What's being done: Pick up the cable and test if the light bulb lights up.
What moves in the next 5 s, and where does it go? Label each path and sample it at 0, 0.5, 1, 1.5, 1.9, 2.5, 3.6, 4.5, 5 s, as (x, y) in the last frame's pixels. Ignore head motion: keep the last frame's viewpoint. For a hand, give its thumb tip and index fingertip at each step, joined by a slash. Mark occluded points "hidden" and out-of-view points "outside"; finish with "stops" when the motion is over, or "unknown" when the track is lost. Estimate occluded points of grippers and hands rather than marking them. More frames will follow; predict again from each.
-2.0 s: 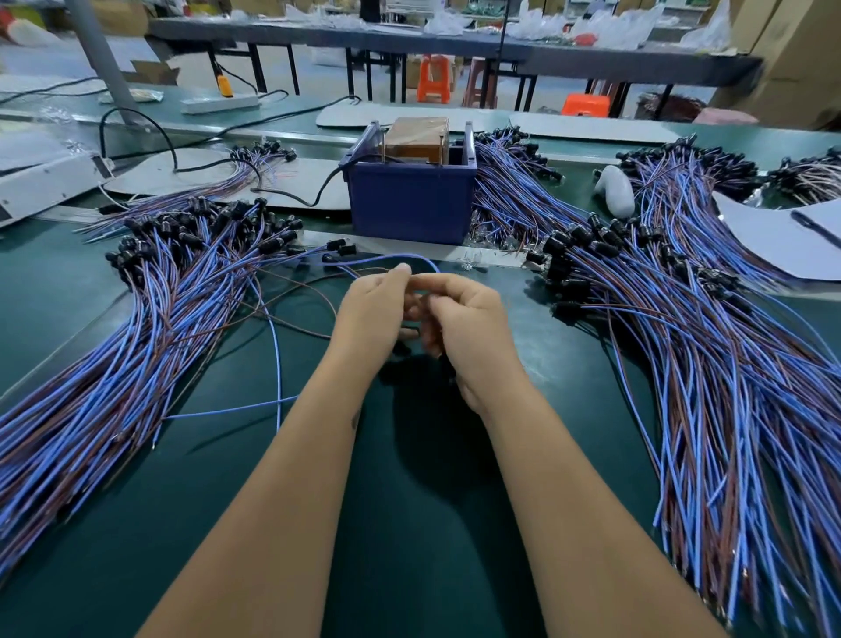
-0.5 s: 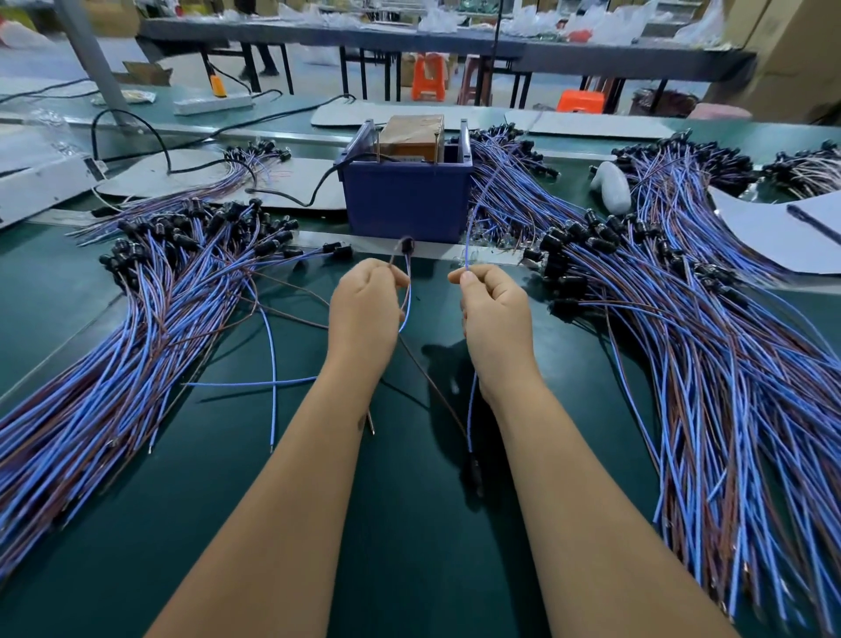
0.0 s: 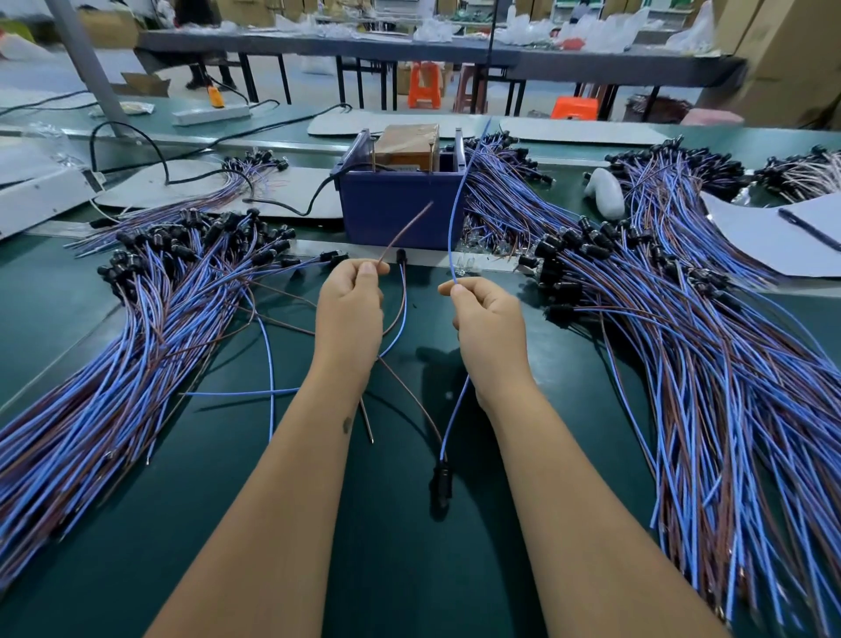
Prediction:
blue and brown cable with bulb socket: (463, 388) (460, 386) (459, 379) (461, 376) (460, 374) stops
left hand: (363, 268)/(386, 273) (352, 266)/(368, 262) (350, 263)/(366, 258) (353, 267)/(367, 248) (351, 261)/(359, 244) (351, 259)/(357, 243) (344, 259)/(352, 244) (338, 259)/(346, 241) (385, 264)/(397, 258)
right hand: (459, 290)/(438, 293) (443, 298)/(424, 292) (457, 294)/(448, 293) (457, 293)/(440, 287) (450, 293)/(433, 289) (453, 290)/(436, 287) (456, 288)/(437, 282) (453, 288)/(435, 284) (446, 278)/(427, 268)

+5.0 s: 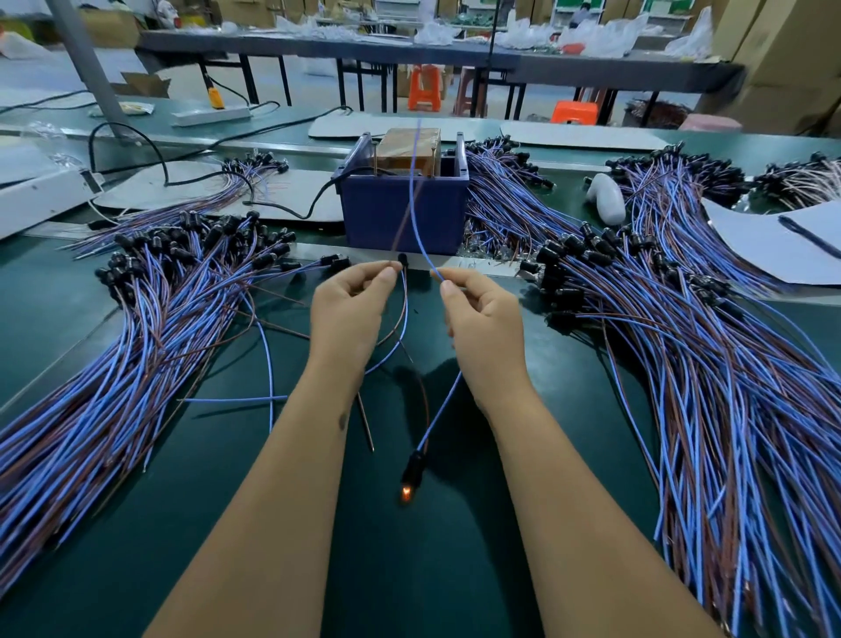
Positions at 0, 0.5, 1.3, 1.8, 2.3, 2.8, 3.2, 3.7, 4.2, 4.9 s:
blue and brown cable with bulb socket: (456, 379) (418, 349) (482, 342) (660, 348) hidden hidden hidden hidden hidden hidden
blue and brown cable with bulb socket: (376, 366) (376, 366) (376, 366) (376, 366) (376, 366) (382, 343) (402, 317) (450, 374) (431, 341) (434, 338)
left hand: (386, 270)/(398, 263) (391, 268)/(404, 273) (467, 331)/(463, 340) (645, 421)/(675, 421) (380, 337)/(380, 301) (347, 311)/(373, 304) (335, 320)/(351, 304) (388, 321)/(414, 308) (376, 313)/(396, 308) (410, 290)/(427, 291)
right hand: (448, 284)/(429, 274) (427, 299)/(416, 295) (537, 271)/(510, 299) (678, 278)/(705, 256) (430, 324)/(396, 288) (406, 330)/(403, 313) (483, 337)/(473, 332) (409, 334)/(430, 328) (424, 333)/(442, 322) (430, 292)/(423, 299)

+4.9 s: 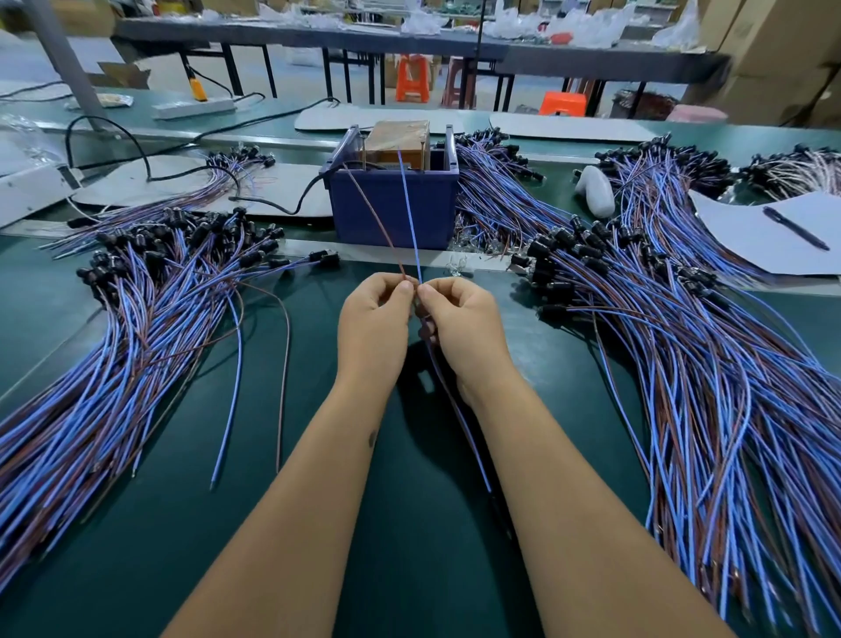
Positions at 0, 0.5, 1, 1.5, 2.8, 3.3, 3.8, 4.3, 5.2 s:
blue and brown cable with bulb socket: (427, 335) (459, 353) (447, 344) (444, 342) (437, 347) (426, 345) (404, 281) (505, 331) hidden
left hand: (402, 287)/(420, 287) (366, 283)/(389, 283) (355, 287)/(367, 258) (348, 276)/(353, 256) (328, 274)/(332, 256) (400, 281)/(424, 279) (362, 269)/(361, 273) (504, 363)/(502, 358) (451, 321)/(444, 301)
right hand: (422, 288)/(415, 295) (460, 284)/(452, 275) (454, 286)/(446, 269) (452, 287)/(444, 273) (446, 290)/(433, 272) (409, 290)/(415, 292) (398, 293)/(397, 273) (501, 268)/(476, 288) (447, 288)/(446, 271)

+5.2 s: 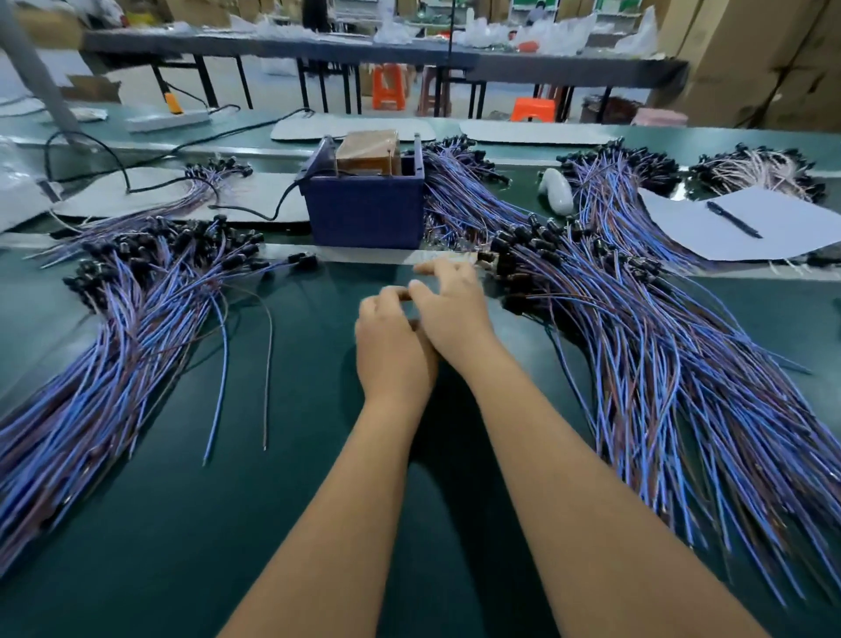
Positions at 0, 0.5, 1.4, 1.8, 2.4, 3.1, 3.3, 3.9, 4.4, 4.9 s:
blue and brown cable with bulb socket: (265, 268) (265, 268) (286, 298) (397, 301) (439, 346) (405, 343) (422, 353) (424, 349) (424, 342) (426, 331)
left hand: (416, 312)/(409, 295) (316, 304)/(294, 295) (357, 260)/(359, 249) (415, 295)/(436, 288) (404, 287)/(404, 316) (370, 282)/(390, 283) (346, 274)/(367, 276) (330, 285)/(347, 268) (326, 282)/(336, 264) (318, 286)/(331, 279)
right hand: (412, 283)/(411, 268) (372, 315)/(381, 298) (395, 299)/(386, 294) (440, 253)/(384, 277) (426, 272)/(417, 263) (406, 288)/(400, 293) (426, 282)/(421, 284) (433, 278)/(419, 260) (437, 285)/(422, 259) (442, 283)/(434, 261)

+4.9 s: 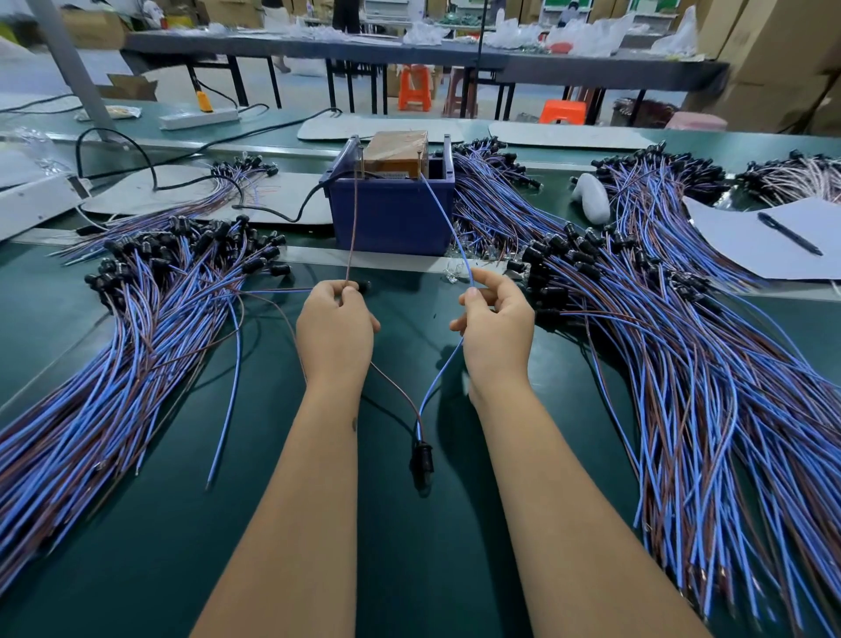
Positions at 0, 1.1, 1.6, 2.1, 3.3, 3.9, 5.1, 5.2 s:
blue and brown cable with bulb socket: (457, 347) (453, 347) (449, 360) (426, 357) (636, 378) hidden hidden hidden
left hand: (343, 292)/(358, 285) (346, 296)/(364, 284) (366, 287)/(385, 280) (398, 282)/(414, 290) (631, 393)/(660, 386) (429, 324)/(438, 319) (298, 320)/(285, 310) (286, 323)/(288, 308)
right hand: (474, 294)/(467, 271) (466, 294)/(456, 271) (456, 288)/(447, 265) (419, 298)/(409, 291) (622, 274)/(606, 290) (489, 298)/(485, 282) (432, 322)/(421, 318) (431, 322)/(420, 319)

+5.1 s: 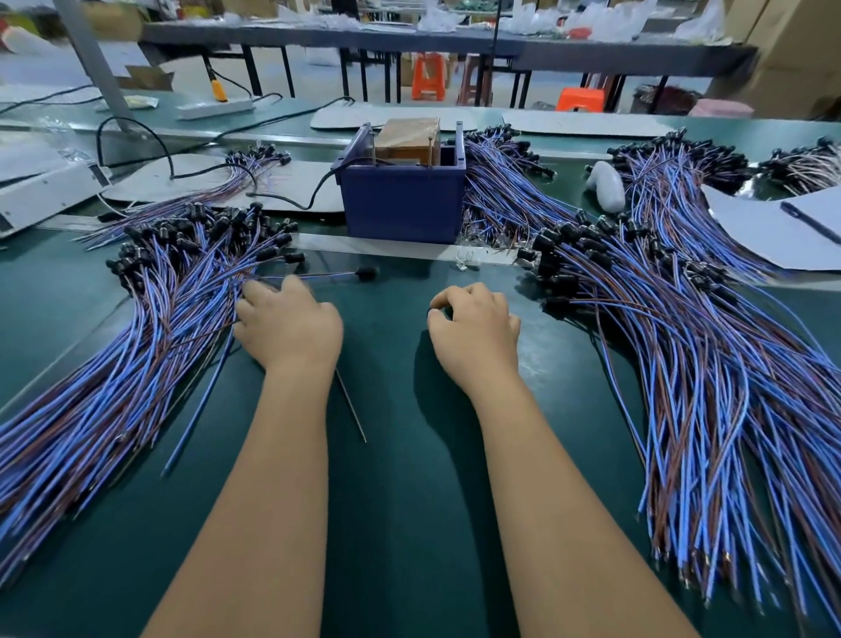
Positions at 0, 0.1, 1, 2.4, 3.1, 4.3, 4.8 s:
blue and brown cable with bulb socket: hidden hidden hidden (377, 346) (403, 321) (396, 335) (382, 339)
small bunch of blue and brown cables: hidden hidden (262, 297) (281, 357) (274, 329) (235, 319) (235, 319)
left hand: (309, 305)/(297, 296) (297, 308)/(300, 294) (347, 314)/(352, 300) (339, 313)/(334, 271) (305, 245)/(303, 228) (324, 305)/(332, 233) (434, 311)/(430, 305)
right hand: (441, 308)/(429, 305) (440, 309)/(429, 306) (443, 305)/(430, 302) (380, 336)/(378, 340) (423, 320)/(426, 324) (468, 299)/(449, 300) (487, 312)/(473, 266)

